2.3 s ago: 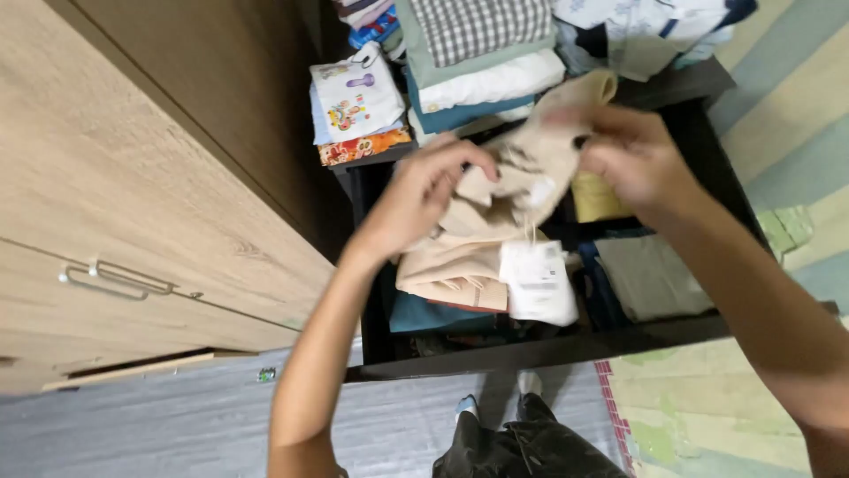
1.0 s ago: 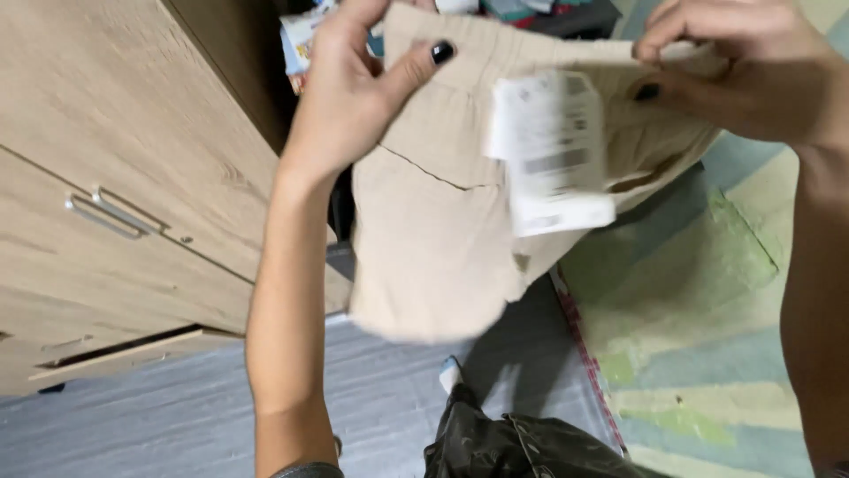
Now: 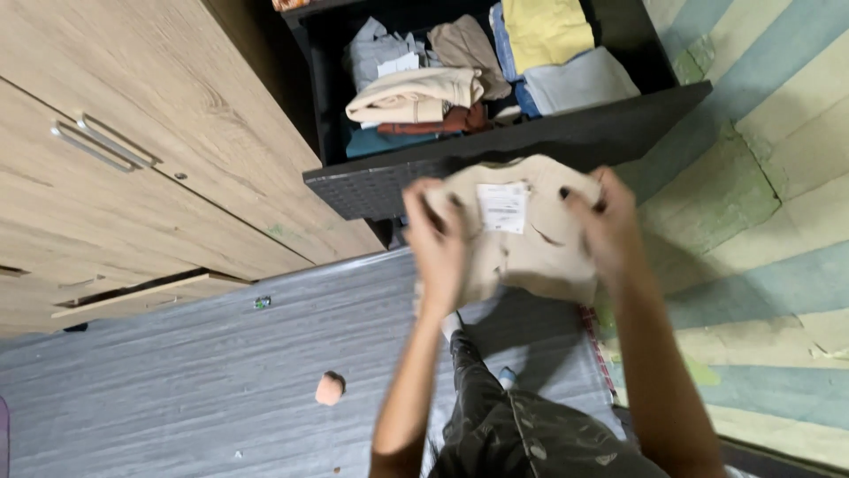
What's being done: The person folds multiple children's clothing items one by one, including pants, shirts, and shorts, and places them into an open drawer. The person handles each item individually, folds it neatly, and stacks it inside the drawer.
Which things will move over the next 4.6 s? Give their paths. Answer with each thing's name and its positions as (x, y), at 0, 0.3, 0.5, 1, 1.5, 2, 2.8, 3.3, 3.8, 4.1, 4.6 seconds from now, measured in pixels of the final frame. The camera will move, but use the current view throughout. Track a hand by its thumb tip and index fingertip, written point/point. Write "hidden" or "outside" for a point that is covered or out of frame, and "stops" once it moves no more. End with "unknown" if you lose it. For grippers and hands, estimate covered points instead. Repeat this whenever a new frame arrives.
cream shorts with tag: (515, 228) (508, 200) (528, 239) (509, 262) (519, 283) (535, 212) outside (437, 124) (426, 109) (425, 106) (424, 98)
left hand: (459, 206)/(438, 186) (535, 253)/(509, 206) (504, 229)/(448, 186) (482, 238)/(488, 239) (542, 197)/(540, 167) (527, 236)/(519, 185) outside (403, 161)/(413, 130) (389, 104)/(365, 107) (398, 111)/(381, 119) (372, 111)/(369, 99)
right hand: (560, 206)/(571, 203) (536, 216)/(558, 214) (548, 227)/(568, 227) (566, 264)/(552, 268) (533, 228)/(530, 208) (577, 161)/(582, 149) outside (482, 142)/(454, 132) (453, 98)/(463, 88) (450, 96)/(462, 79) (462, 95)/(460, 67)

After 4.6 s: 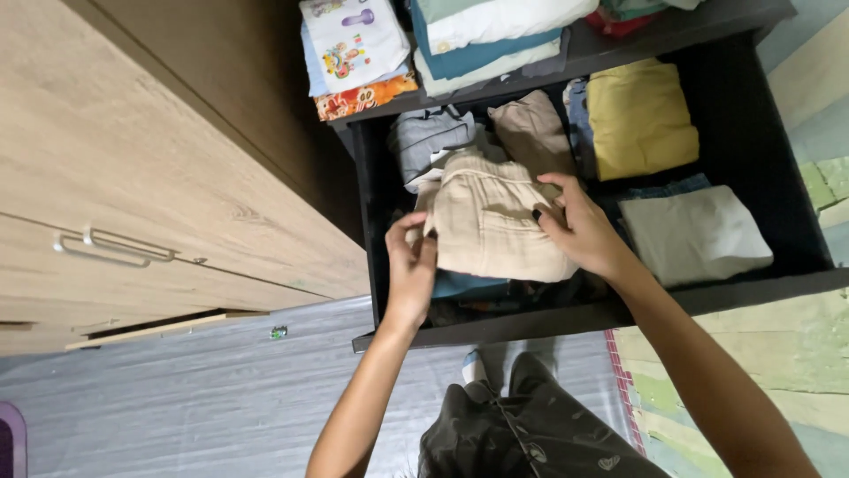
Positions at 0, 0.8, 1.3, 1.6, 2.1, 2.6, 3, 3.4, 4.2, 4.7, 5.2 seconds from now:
cream shorts with tag: (497, 222) (494, 243) (515, 227) (598, 171) (655, 114) (659, 112) (654, 121) (660, 123) (659, 116) (670, 100) (670, 100)
tan shorts: (533, 133) (533, 133) (533, 133) (533, 133) (533, 133) (533, 133) (533, 133) (533, 133) (533, 133) (546, 149) (580, 156)
left hand: (435, 238)/(429, 220) (448, 257)/(437, 253) (471, 248)/(466, 219) (558, 183)/(575, 170) (602, 89)/(580, 101) (610, 97)/(603, 93) (604, 106)/(593, 104) (631, 129)/(629, 84) (607, 109)/(565, 92) (549, 151)/(518, 161) (570, 157)/(559, 138)
right hand: (543, 219)/(542, 181) (538, 234)/(537, 187) (553, 217)/(551, 174) (603, 160)/(591, 160) (690, 96)/(671, 77) (686, 90)/(679, 68) (666, 107)/(652, 78) (662, 145)/(645, 84) (639, 120)/(634, 87) (607, 146)/(597, 143) (603, 131)/(593, 134)

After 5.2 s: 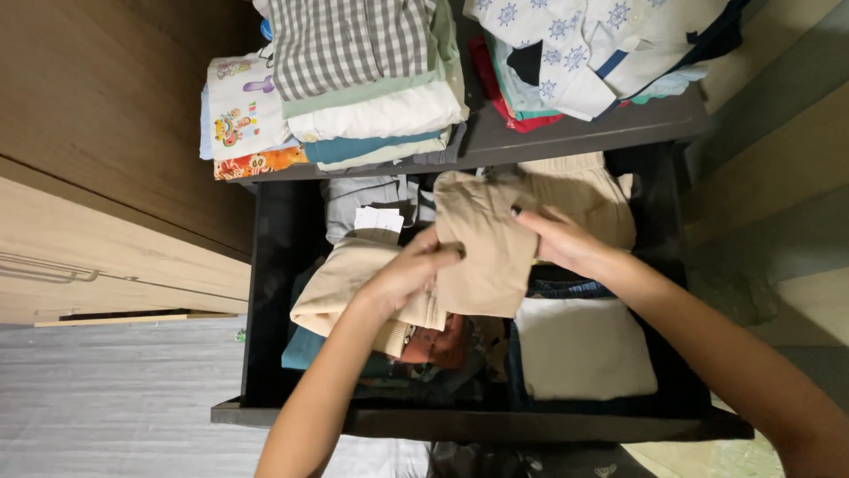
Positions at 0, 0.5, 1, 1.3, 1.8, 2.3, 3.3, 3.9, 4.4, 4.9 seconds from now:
tan shorts: (483, 244) (497, 257) (488, 265) (489, 276) (497, 277) (472, 253) (463, 249) (475, 269) (361, 257) (380, 261)
left hand: (459, 251)/(463, 224) (465, 224)/(466, 208) (434, 219)/(453, 221) (444, 224)/(448, 212) (445, 225)/(449, 222) (417, 214)/(415, 207) (439, 206)/(454, 213) (416, 253)/(418, 210) (319, 258)/(322, 226) (330, 280)/(331, 255)
right hand: (515, 219)/(510, 218) (527, 261)/(507, 224) (534, 268)/(507, 221) (532, 270)/(509, 228) (516, 264)/(504, 227) (519, 258)/(497, 225) (499, 262)/(489, 235) (531, 206)/(517, 185) (424, 249)/(421, 232) (457, 258)/(457, 255)

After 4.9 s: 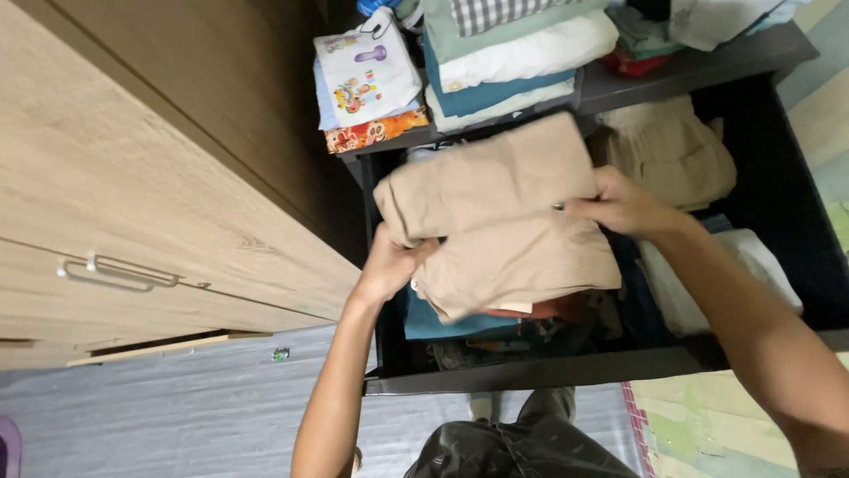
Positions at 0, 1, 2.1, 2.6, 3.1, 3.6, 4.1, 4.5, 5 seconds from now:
tan shorts: (497, 219) (520, 235) (563, 234) (510, 229) (521, 253) (509, 230) (477, 262) (352, 199) (335, 138)
white cartoon-print garment: (367, 73) (367, 73) (367, 73) (367, 73) (367, 73) (367, 73) (367, 73) (363, 70) (355, 10)
left hand: (443, 247)/(441, 222) (445, 239)/(425, 202) (523, 238)/(517, 234) (492, 231)/(488, 202) (478, 208)/(485, 225) (479, 238)/(451, 191) (453, 287)/(446, 222) (352, 237)/(320, 171) (328, 171)/(296, 99)
right hand: (566, 211)/(566, 208) (600, 185)/(578, 182) (612, 147)/(588, 136) (530, 228)/(520, 204) (559, 223)/(530, 232) (546, 228)/(554, 148) (509, 260)/(483, 227) (401, 140)/(389, 135) (389, 29)/(371, 7)

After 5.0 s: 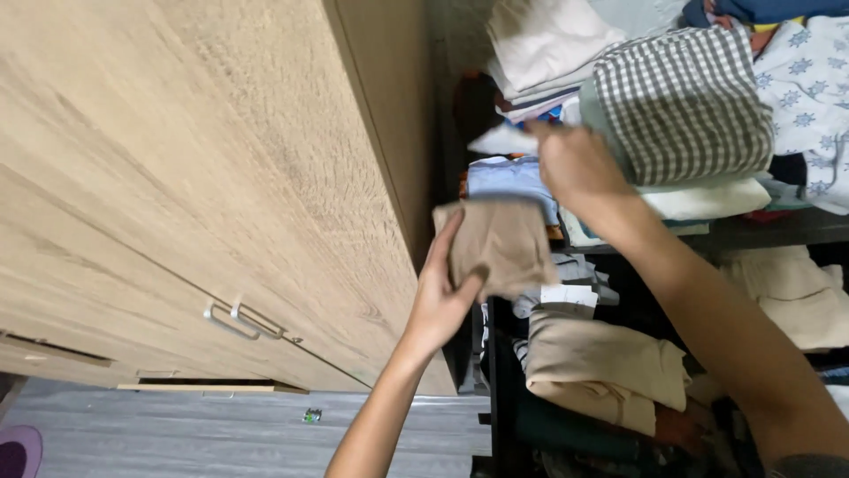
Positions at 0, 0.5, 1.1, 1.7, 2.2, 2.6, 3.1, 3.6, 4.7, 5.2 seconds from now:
tan shorts: (496, 246) (499, 210) (485, 202) (472, 194) stops
peach folded garment: (604, 368) (604, 368) (604, 368) (602, 386) (591, 365) (591, 368) (599, 339) (661, 338) (797, 302) (781, 291)
white cartoon-print garment: (507, 138) (503, 167) (505, 180) (518, 184) stops
left hand: (479, 270)/(460, 207) (489, 199)/(472, 163) (478, 225)/(481, 178) (574, 377)/(595, 345) (549, 376)/(566, 343) (548, 373)/(559, 353) (580, 331)/(585, 320) (627, 348)/(613, 333) (776, 301)/(737, 276) (734, 274)/(715, 245)
right hand: (540, 158)/(525, 140) (529, 208)/(514, 194) (505, 209)/(503, 190) (582, 361)/(566, 339) (612, 356)/(608, 347) (610, 376)/(607, 369) (610, 336)/(598, 323) (688, 310)/(664, 299) (822, 276)/(818, 245) (824, 264)/(836, 233)

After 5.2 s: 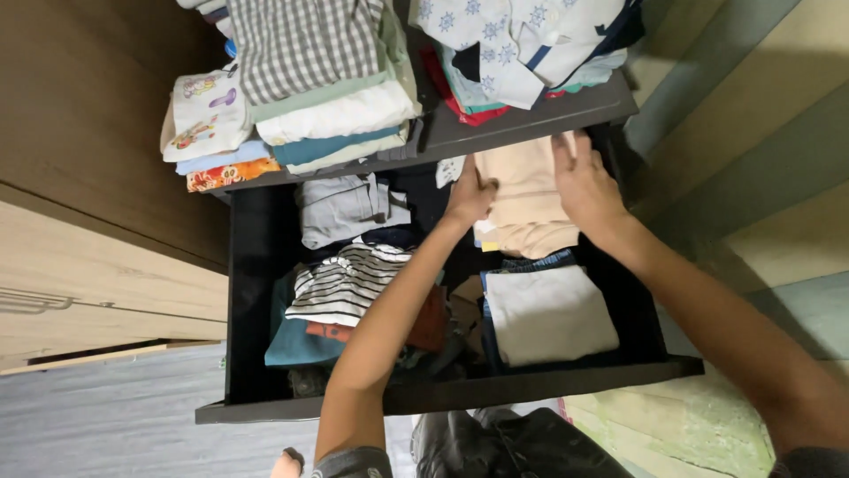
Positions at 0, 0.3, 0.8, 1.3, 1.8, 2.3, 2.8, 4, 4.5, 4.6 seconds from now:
peach folded garment: (528, 197) (530, 201) (526, 204) (512, 204) (508, 185) stops
light grey shorts: (349, 208) (349, 208) (349, 208) (349, 208) (349, 208) (365, 194) (410, 242) (439, 258) (371, 238) (365, 229)
left hand: (496, 185)/(485, 156) (491, 183)/(495, 148) (498, 181)/(476, 168) (494, 223)/(471, 178) (337, 272)/(328, 263) (339, 287)/(345, 286) (338, 268)/(311, 221) (351, 285)/(331, 193) (279, 175)/(303, 171) (252, 170)/(278, 167)
right hand: (559, 166)/(571, 132) (536, 207)/(527, 145) (523, 204)/(523, 145) (519, 201)/(511, 166) (363, 241)/(348, 225) (347, 220)/(337, 206) (437, 202)/(433, 179) (424, 204)/(412, 204) (415, 273)/(397, 236) (444, 273)/(436, 247)

